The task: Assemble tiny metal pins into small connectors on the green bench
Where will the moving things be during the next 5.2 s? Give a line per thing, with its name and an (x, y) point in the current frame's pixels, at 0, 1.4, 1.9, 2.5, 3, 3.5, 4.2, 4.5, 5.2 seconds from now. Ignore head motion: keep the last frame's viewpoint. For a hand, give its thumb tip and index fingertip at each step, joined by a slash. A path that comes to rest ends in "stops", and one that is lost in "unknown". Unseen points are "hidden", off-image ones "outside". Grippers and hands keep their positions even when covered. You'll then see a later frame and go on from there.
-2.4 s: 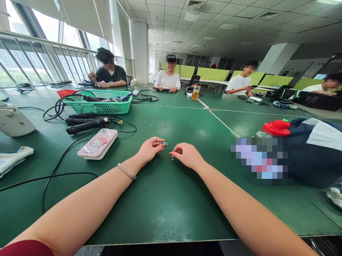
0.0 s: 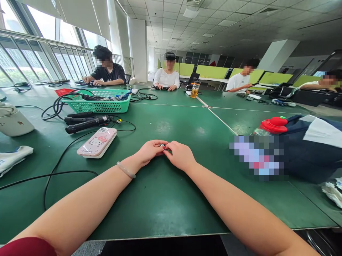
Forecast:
left hand: (169, 147)/(169, 144) (143, 136)/(144, 135) (133, 132)/(135, 131) (148, 140)/(150, 140) (167, 144)/(168, 145) (163, 142)/(166, 144) (163, 142)/(166, 141) (162, 147)/(166, 139) (166, 149)/(170, 142)
right hand: (165, 151)/(167, 151) (164, 156)/(166, 151) (166, 154)/(166, 149) (167, 153)/(166, 149) (160, 153)/(163, 144) (164, 152)/(168, 153) (169, 147)/(167, 147) (168, 147)/(168, 146) (170, 146)/(170, 145)

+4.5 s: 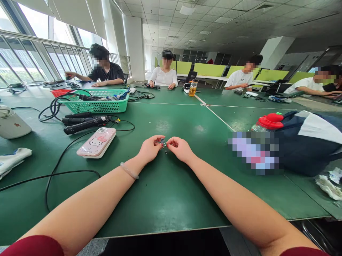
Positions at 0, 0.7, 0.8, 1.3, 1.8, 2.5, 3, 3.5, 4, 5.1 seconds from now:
left hand: (161, 145)/(165, 138) (166, 148)/(169, 141) (166, 148)/(169, 141) (165, 149)/(168, 139) (164, 149)/(168, 140) (163, 146)/(165, 142) (161, 145)/(163, 141) (168, 147)/(164, 144) (170, 147)/(165, 145) (167, 141)/(163, 140)
right hand: (168, 146)/(167, 145) (169, 144)/(169, 143) (169, 144)/(168, 143) (168, 146)/(165, 146) (168, 146)/(163, 147) (165, 151)/(163, 152) (172, 147)/(168, 146) (170, 142)/(167, 142) (172, 142)/(168, 142) (170, 149)/(168, 149)

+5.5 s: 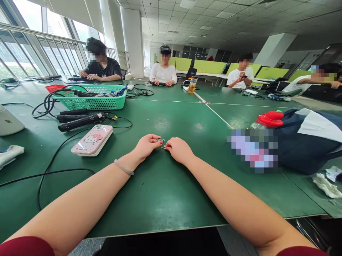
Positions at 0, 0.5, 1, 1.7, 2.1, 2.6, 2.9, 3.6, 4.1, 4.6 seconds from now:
left hand: (165, 143)/(162, 139) (166, 147)/(163, 141) (166, 150)/(164, 145) (163, 144)/(159, 139) (164, 146)/(162, 141) (165, 147)/(163, 142) (165, 142)/(161, 138) (165, 148)/(162, 144) (165, 146)/(163, 140) (166, 144)/(167, 141)
right hand: (167, 147)/(167, 150) (173, 140)/(171, 143) (168, 144)/(166, 146) (163, 146)/(164, 148) (170, 139)/(168, 142) (168, 141)/(166, 143) (167, 147)/(168, 147) (167, 142)/(166, 145) (167, 144)/(166, 142) (162, 147)/(165, 147)

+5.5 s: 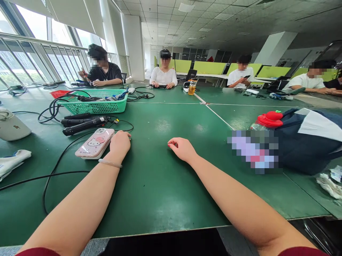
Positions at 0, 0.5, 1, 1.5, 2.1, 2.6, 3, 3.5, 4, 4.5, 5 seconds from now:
left hand: (129, 139)/(131, 137) (130, 136)/(130, 132) (138, 139)/(139, 140) (162, 144)/(161, 147) (161, 142)/(161, 146) (158, 140)/(161, 139) (161, 143)/(163, 138) (163, 148)/(166, 142) (161, 145)/(162, 139) (161, 146)/(159, 142) (160, 146)/(161, 143)
right hand: (170, 144)/(169, 145) (170, 146)/(168, 147) (169, 148)/(167, 148) (167, 151)/(165, 146) (165, 152)/(164, 149) (166, 148)/(164, 150) (166, 144)/(166, 144) (165, 144)/(166, 146) (167, 144)/(166, 145) (168, 145)/(168, 148) (171, 144)/(170, 148)

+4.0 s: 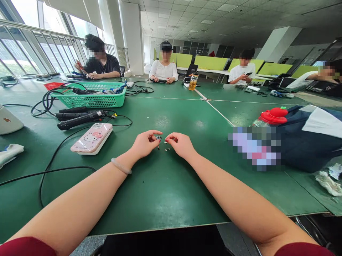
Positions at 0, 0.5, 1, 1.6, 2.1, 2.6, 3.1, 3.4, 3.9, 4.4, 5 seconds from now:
left hand: (160, 141)/(162, 135) (160, 143)/(159, 138) (160, 142)/(160, 139) (160, 145)/(160, 141) (156, 139)/(155, 137) (158, 141)/(157, 138) (158, 143)/(157, 139) (157, 142)/(157, 139) (159, 145)/(159, 141) stops
right hand: (167, 140)/(166, 142) (167, 142)/(167, 144) (170, 140)/(170, 144) (169, 141)/(169, 145) (166, 143)/(163, 143) (160, 149)/(161, 148) (163, 146)/(163, 148) (163, 147)/(164, 148) (163, 143)/(164, 145) (164, 143)/(163, 144) (164, 148)/(165, 151)

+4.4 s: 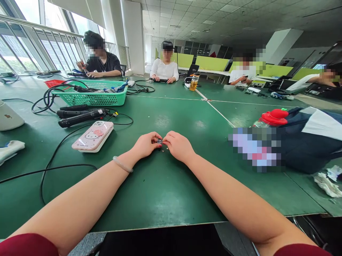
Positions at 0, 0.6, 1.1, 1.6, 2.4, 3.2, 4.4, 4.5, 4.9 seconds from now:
small metal connector: (159, 142) (159, 142) (159, 141) (160, 142) (157, 134) (161, 139) stops
left hand: (161, 145)/(161, 141) (159, 144)/(160, 140) (160, 145)/(160, 141) (162, 147)/(161, 142) (161, 137)/(159, 134) (165, 145)/(160, 140) (164, 142)/(162, 139) stops
right hand: (165, 142)/(164, 143) (165, 147)/(166, 149) (164, 148)/(165, 150) (166, 142)/(165, 144) (160, 151)/(159, 150) (167, 141)/(163, 141) (166, 139)/(163, 139) (167, 138)/(162, 139) (170, 149)/(170, 148)

